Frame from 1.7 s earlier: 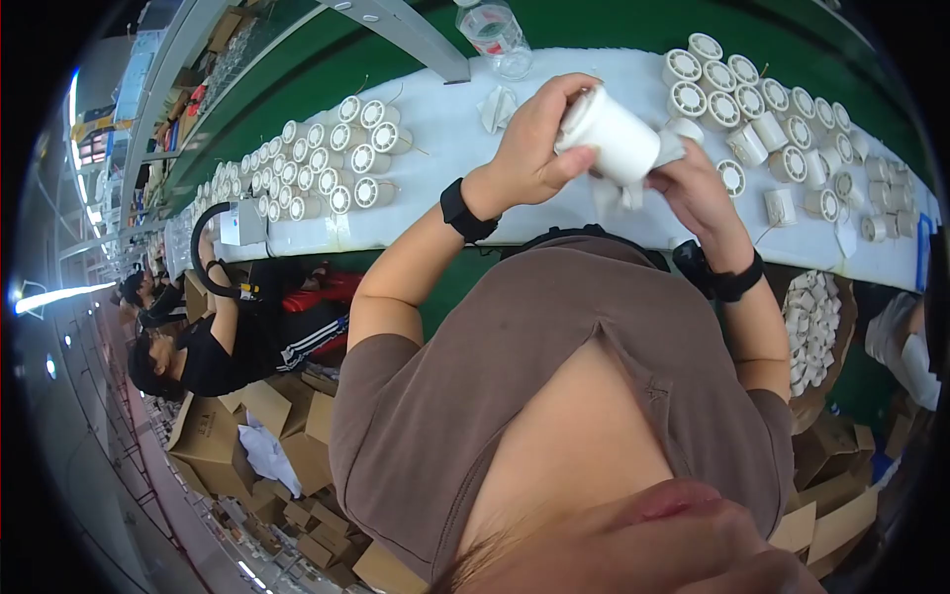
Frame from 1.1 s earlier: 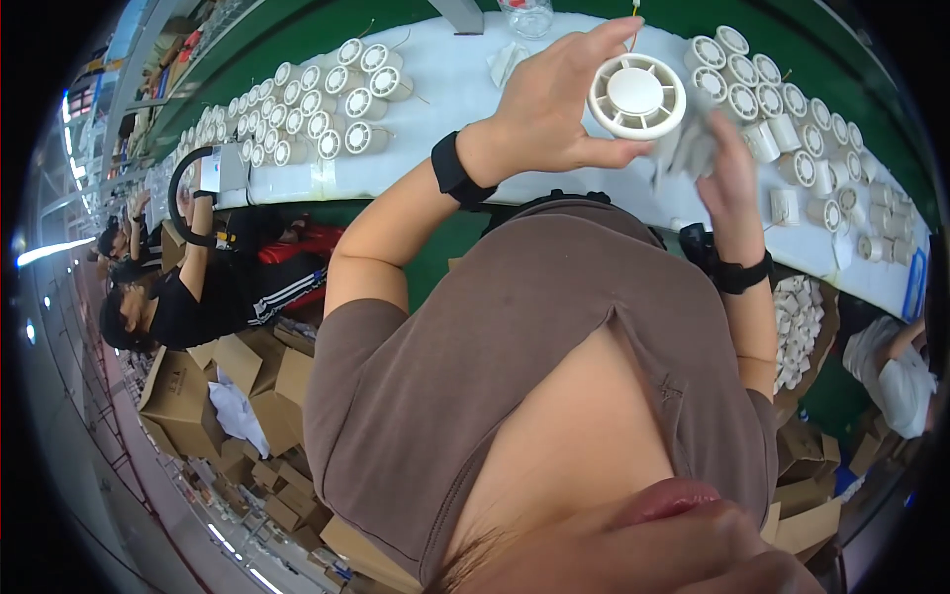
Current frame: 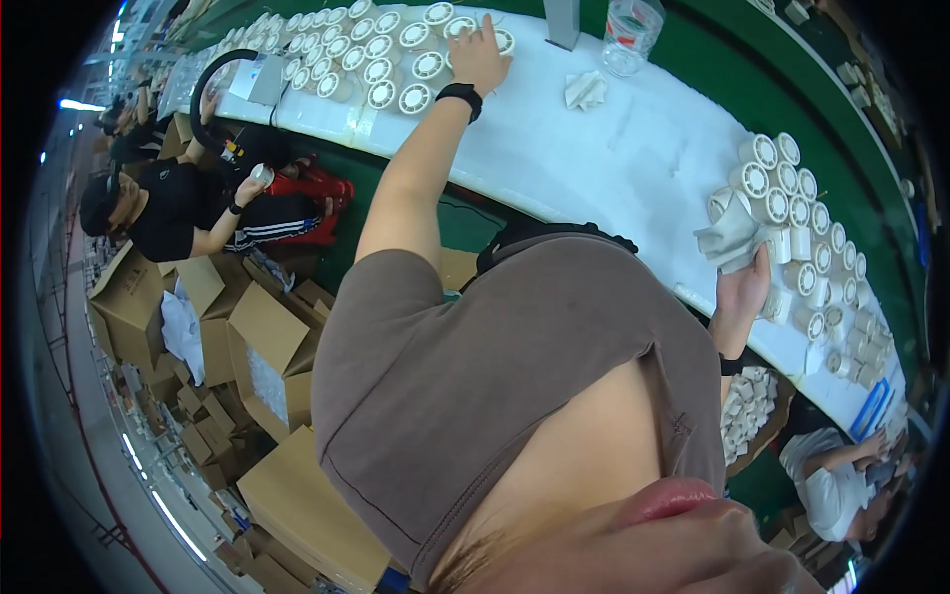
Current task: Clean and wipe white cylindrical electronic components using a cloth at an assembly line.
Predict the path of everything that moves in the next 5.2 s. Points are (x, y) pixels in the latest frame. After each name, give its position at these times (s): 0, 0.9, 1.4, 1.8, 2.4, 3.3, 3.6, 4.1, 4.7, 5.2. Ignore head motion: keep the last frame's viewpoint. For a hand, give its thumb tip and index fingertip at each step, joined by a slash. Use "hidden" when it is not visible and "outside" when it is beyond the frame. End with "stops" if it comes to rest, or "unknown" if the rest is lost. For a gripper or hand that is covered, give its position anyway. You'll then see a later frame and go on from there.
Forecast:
grey-white wiping cloth: (733, 236) (751, 296) (746, 263) (762, 300) (648, 190) (659, 184) (682, 182) (742, 193) (704, 201) (728, 206)
white cylindrical component: (723, 203) (725, 207) (717, 223) (711, 235) (635, 184) (654, 171) (663, 171) (670, 162) (677, 179) (676, 175)
left hand: (508, 50)/(485, 15) (725, 222)/(723, 186) (703, 260)/(725, 218) (703, 254)/(722, 223) (641, 216)/(652, 157) (671, 164)/(652, 167) (673, 181)/(654, 159) (645, 128)/(668, 139) (657, 156)/(667, 148) (668, 180)/(674, 132)
right hand: (763, 238)/(752, 213) (771, 317)/(772, 288) (766, 265)/(764, 241) (777, 308)/(777, 285) (676, 207)/(681, 185) (678, 211)/(685, 181) (692, 179)/(684, 163) (746, 192)/(731, 160) (694, 200)/(682, 172) (727, 215)/(729, 177)

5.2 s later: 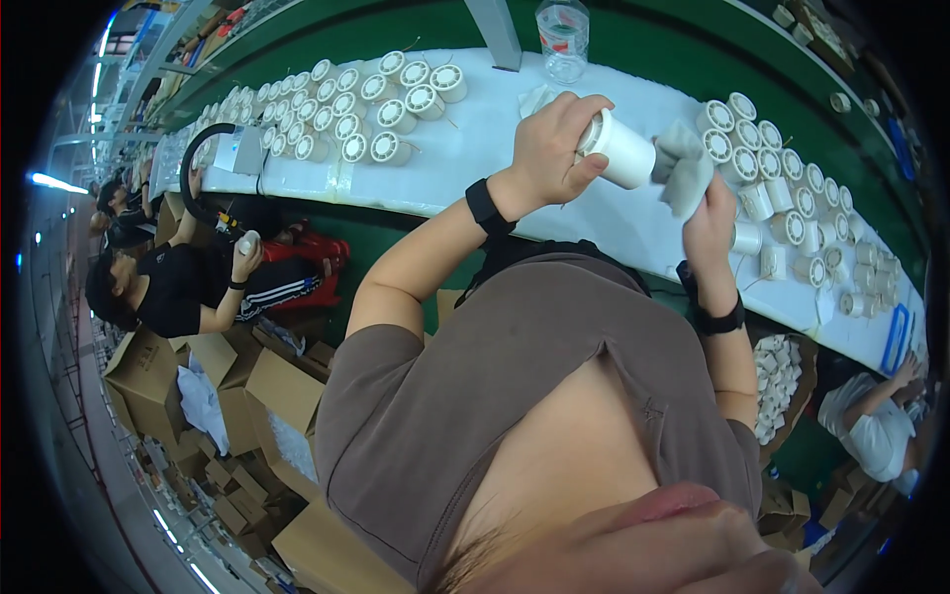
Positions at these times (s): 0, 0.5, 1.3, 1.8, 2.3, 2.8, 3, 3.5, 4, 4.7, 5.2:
grey-white wiping cloth: (683, 168) (588, 230) (546, 137) (643, 200) (749, 322) (724, 206) (690, 187) (676, 173) (596, 100) (578, 85) (622, 76)
white cylindrical component: (617, 150) (568, 185) (329, 164) stops
white cylindrical component: (745, 238) (745, 238) (745, 238) (745, 238) (739, 237) (706, 210) (677, 193) (614, 136) (544, 101) stops
left hand: (610, 156)/(608, 113) (551, 176)/(560, 133) (341, 162)/(318, 159) (489, 116)/(483, 96) (726, 258)/(722, 219) (707, 249)/(716, 203) (684, 227)/(680, 184) (624, 169)/(615, 126) (553, 101)/(567, 84) (564, 105)/(559, 93) (515, 78)/(551, 98)
right hand: (684, 177)/(676, 141) (584, 162)/(549, 194) (544, 114)/(524, 135) (660, 183)/(634, 166) (768, 336)/(770, 308) (731, 225)/(745, 197) (701, 204)/(711, 174) (687, 166)/(663, 153) (573, 100)/(572, 88) (595, 87)/(585, 84) (634, 95)/(620, 69)

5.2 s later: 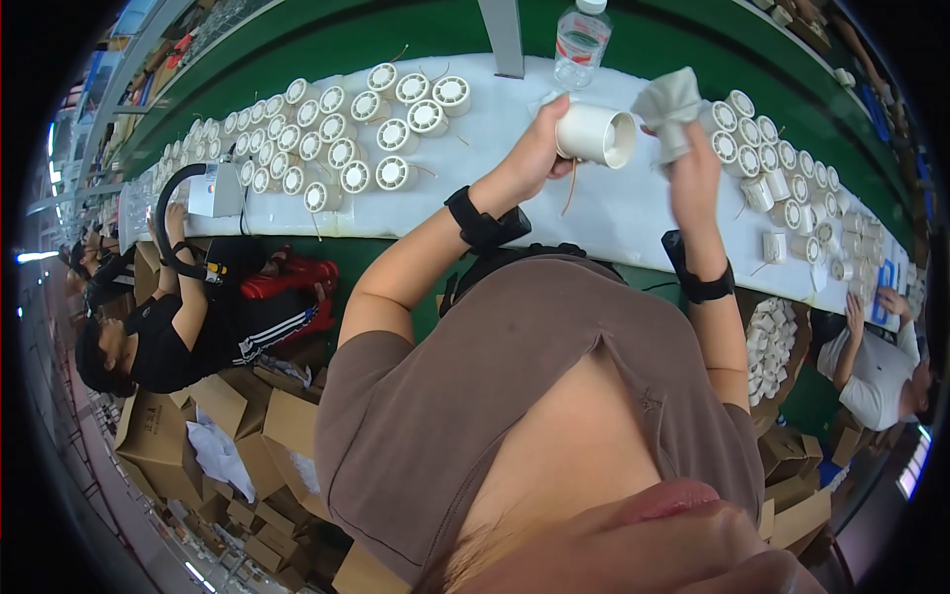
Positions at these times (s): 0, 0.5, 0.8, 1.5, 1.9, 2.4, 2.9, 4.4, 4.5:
grey-white wiping cloth: (668, 108) (643, 207) (642, 199) (609, 135) (654, 177) (667, 187) (714, 211) (728, 186) (734, 185)
white cylindrical component: (595, 135) (618, 152) (624, 141) (559, 146) (334, 71) (353, 61) hidden hidden hidden
white cylindrical component: (721, 146) (721, 146) (721, 146) (721, 146) (721, 146) (721, 146) (721, 146) (715, 186) (717, 186)
left hand: (558, 106)/(592, 125) (626, 181)/(618, 110) (620, 178)/(617, 103) (570, 182)/(549, 122) (363, 67)/(324, 67) (372, 63)/(339, 59) (424, 54)/(415, 50) (730, 210)/(722, 170) (732, 214)/(727, 174)
right hand: (682, 130)/(663, 99) (635, 171)/(616, 183) (638, 150)/(615, 153) (616, 134)/(592, 129) (673, 170)/(648, 154) (685, 184)/(661, 168) (733, 213)/(715, 193) (758, 208)/(756, 182) (753, 205)/(755, 176)

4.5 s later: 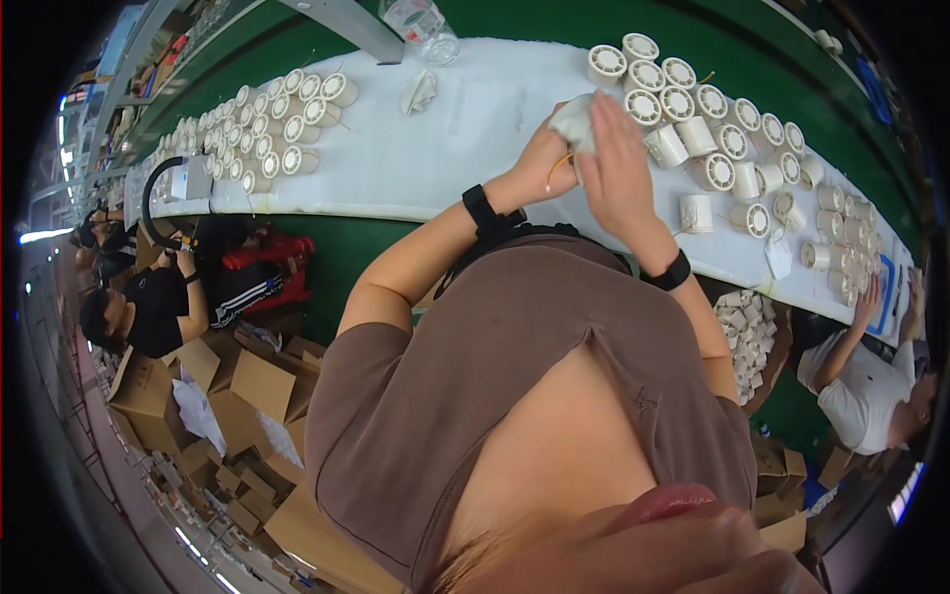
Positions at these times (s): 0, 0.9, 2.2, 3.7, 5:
grey-white wiping cloth: (574, 123) (601, 167) (549, 120) (637, 153) (545, 106)
white cylindrical component: (572, 131) (584, 118) (546, 131) (352, 119) (334, 139)
left hand: (596, 162)/(587, 116) (598, 162)/(566, 90) (563, 114)/(556, 89) (374, 116)/(344, 106) (587, 133)/(577, 89)
right hand: (608, 144)/(610, 108) (626, 117)/(594, 103) (633, 103)/(605, 102) (653, 147)/(631, 124) (578, 112)/(581, 81)

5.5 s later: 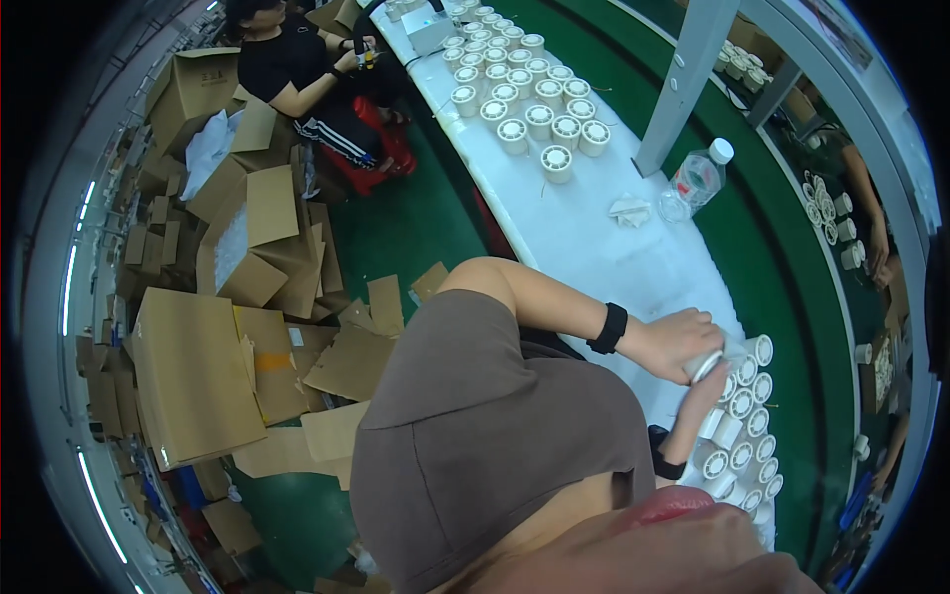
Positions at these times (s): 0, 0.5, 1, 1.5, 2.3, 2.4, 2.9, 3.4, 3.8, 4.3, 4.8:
grey-white wiping cloth: (730, 356) (759, 375) (705, 387) (732, 375) (675, 404) (743, 403) (677, 384) (706, 422) (701, 423) (694, 439) (700, 351)
white cylindrical component: (704, 365) (720, 328) (722, 344) (713, 354) (718, 376) (720, 364) (698, 324) (634, 215) (594, 163) stops
white cylindrical component: (758, 350) (758, 350) (758, 350) (758, 350) (758, 350) (758, 350) (758, 350) (758, 350) (758, 350) (760, 342) (671, 341)
left hand: (689, 374)/(712, 346) (726, 319)/(733, 310) (722, 335)/(736, 319) (720, 334)/(732, 328) (729, 360)/(746, 346) (721, 359)/(747, 340) (693, 315)/(717, 290) (620, 183)/(622, 156) (742, 338)/(761, 314) (752, 363)/(762, 335) (661, 358)/(674, 331)
right hand: (721, 363)/(721, 348) (735, 378)/(740, 362) (737, 377)/(729, 351) (714, 384)/(728, 362) (702, 397)/(704, 374) (713, 399)/(725, 374) (730, 378)/(692, 350) (740, 431)/(729, 400) (729, 443)/(727, 410) (721, 456)/(719, 430) (682, 353)/(696, 348)

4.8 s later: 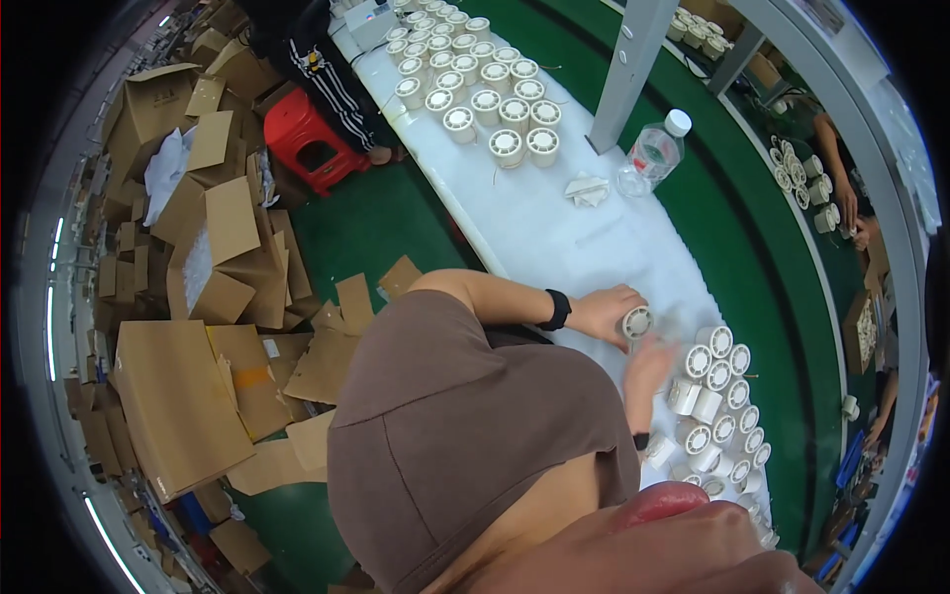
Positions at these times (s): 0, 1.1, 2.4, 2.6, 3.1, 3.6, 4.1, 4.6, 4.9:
grey-white wiping cloth: (668, 330) (679, 342) (680, 342) (674, 355) (642, 384) (669, 373) (692, 332) (679, 407) (666, 417)
white cylindrical component: (637, 322) (628, 303) (668, 333) (667, 337) (685, 365) (681, 353) (663, 345) (563, 180) (540, 173)
left hand: (629, 339)/(640, 311) (623, 325)/(628, 295) (679, 291)/(673, 330) (682, 299)/(671, 336) (684, 340)/(683, 331) (688, 330)/(684, 322) (669, 348)/(676, 326) (576, 193)/(561, 161) (551, 183)/(546, 153)
right hand: (649, 333)/(664, 326) (705, 346)/(694, 332) (680, 379)/(698, 334) (677, 396)/(693, 350) (672, 364)/(676, 347) (675, 367)/(683, 349) (680, 349)/(671, 335) (705, 402)/(695, 387) (695, 415)/(686, 398)

